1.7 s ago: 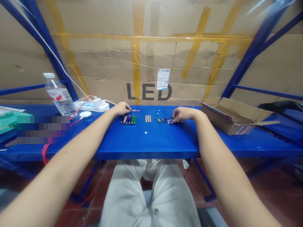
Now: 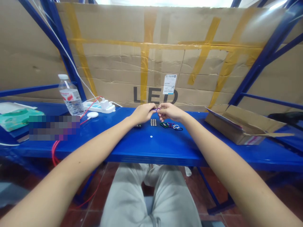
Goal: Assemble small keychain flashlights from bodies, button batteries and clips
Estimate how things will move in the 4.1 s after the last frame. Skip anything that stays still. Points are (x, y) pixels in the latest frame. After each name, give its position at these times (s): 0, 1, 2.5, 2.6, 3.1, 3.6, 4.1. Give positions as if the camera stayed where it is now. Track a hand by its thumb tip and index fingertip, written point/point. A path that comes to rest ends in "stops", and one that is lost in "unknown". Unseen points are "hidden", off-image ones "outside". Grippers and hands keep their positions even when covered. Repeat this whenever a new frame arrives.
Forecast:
purple keychain flashlight: (157, 110) (156, 112) (163, 115) (163, 114) (156, 112) stops
left hand: (155, 111)/(156, 111) (155, 111)/(152, 117) (145, 115)/(147, 116) (145, 114)/(146, 115) (141, 114)/(149, 115) (144, 115)/(153, 117) (145, 116)/(154, 118)
right hand: (154, 112)/(159, 111) (157, 115)/(157, 114) (163, 116)/(161, 116) (163, 115)/(161, 115) (155, 112)/(154, 113) (157, 112)/(157, 114) (158, 112)/(157, 113)

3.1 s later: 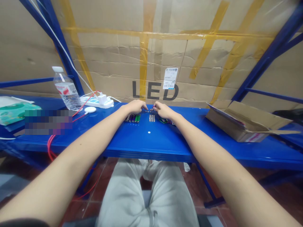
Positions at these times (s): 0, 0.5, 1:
left hand: (139, 109)/(148, 110) (142, 111)/(152, 112) (143, 111)/(153, 114)

